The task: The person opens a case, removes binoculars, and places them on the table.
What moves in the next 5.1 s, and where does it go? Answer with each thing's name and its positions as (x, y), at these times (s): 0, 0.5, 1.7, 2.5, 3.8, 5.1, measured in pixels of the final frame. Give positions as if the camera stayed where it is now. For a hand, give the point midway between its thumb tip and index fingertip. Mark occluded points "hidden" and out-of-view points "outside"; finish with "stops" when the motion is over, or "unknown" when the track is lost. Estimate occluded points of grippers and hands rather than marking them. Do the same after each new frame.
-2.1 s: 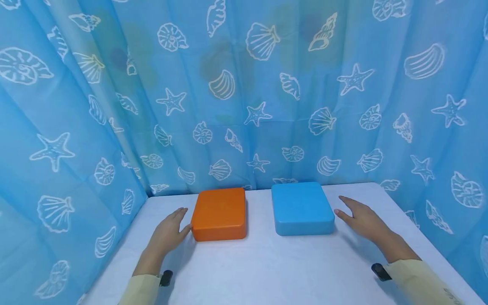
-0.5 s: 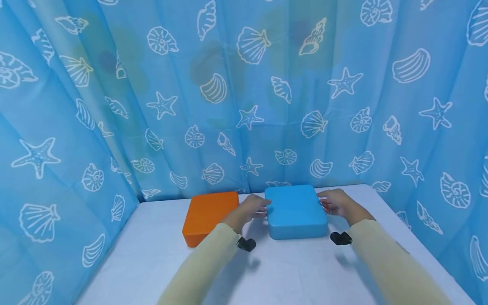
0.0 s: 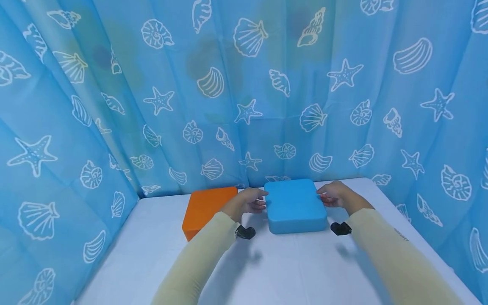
blue square lid: (294, 200) (295, 200) (293, 198) (294, 205) (306, 255) (312, 277)
left hand: (268, 195) (269, 195) (267, 194) (268, 200) (274, 247) (275, 260)
right hand: (321, 189) (320, 192) (317, 194) (318, 197) (332, 241) (338, 258)

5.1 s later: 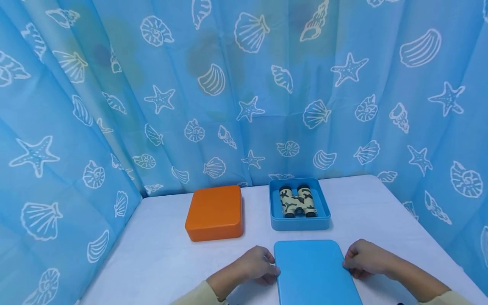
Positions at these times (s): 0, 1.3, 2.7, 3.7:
camouflage binoculars: (298, 202) (295, 201) (295, 199) (322, 188)
left hand: (279, 260) (283, 201) unknown
right hand: (343, 257) (298, 202) (298, 195) (324, 187)

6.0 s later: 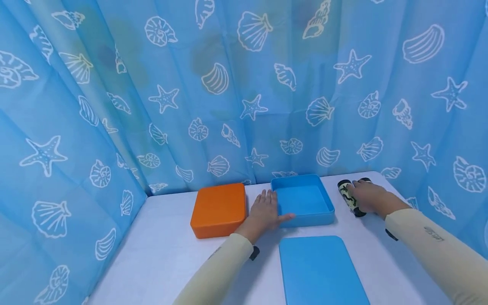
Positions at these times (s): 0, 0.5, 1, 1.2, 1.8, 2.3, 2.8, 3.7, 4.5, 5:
orange square lid: (219, 204) (219, 204) (219, 204) (219, 204) (220, 203) (222, 203) (223, 203) (220, 211) (218, 254) (218, 273)
left hand: (285, 201) (219, 198) (205, 204) (205, 206) (202, 197) (205, 202) (206, 203) (200, 208) (196, 244) (194, 262)
right hand: (350, 194) (289, 193) (251, 197) (248, 197) (250, 191) (248, 197) (249, 198) (248, 203) (251, 243) (253, 260)

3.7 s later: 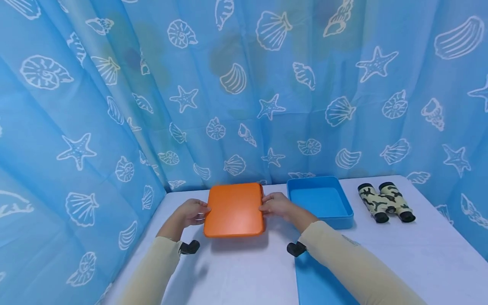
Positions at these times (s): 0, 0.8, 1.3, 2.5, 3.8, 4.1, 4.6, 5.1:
orange square lid: (235, 209) (233, 251) (232, 270) (233, 279) stops
left hand: (216, 205) (212, 241) (209, 258) (210, 268) unknown
right hand: (263, 203) (266, 242) (267, 260) (268, 269) (245, 209) (241, 207) stops

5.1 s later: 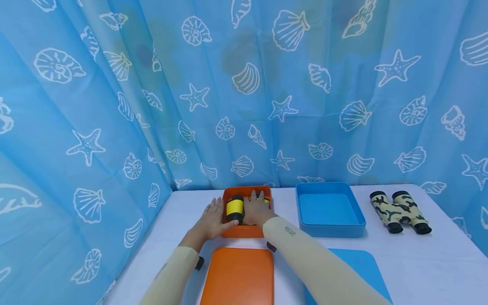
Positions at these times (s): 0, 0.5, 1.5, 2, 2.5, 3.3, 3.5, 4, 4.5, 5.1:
yellow and black binoculars: (246, 209) (246, 209) (257, 201) (272, 199) (299, 203) (358, 225) (371, 231) (400, 253) (421, 271) hidden
right hand: (247, 207) (249, 208) (261, 198) (274, 196) (302, 202) (359, 223) (371, 228) (397, 250) (418, 271) unknown

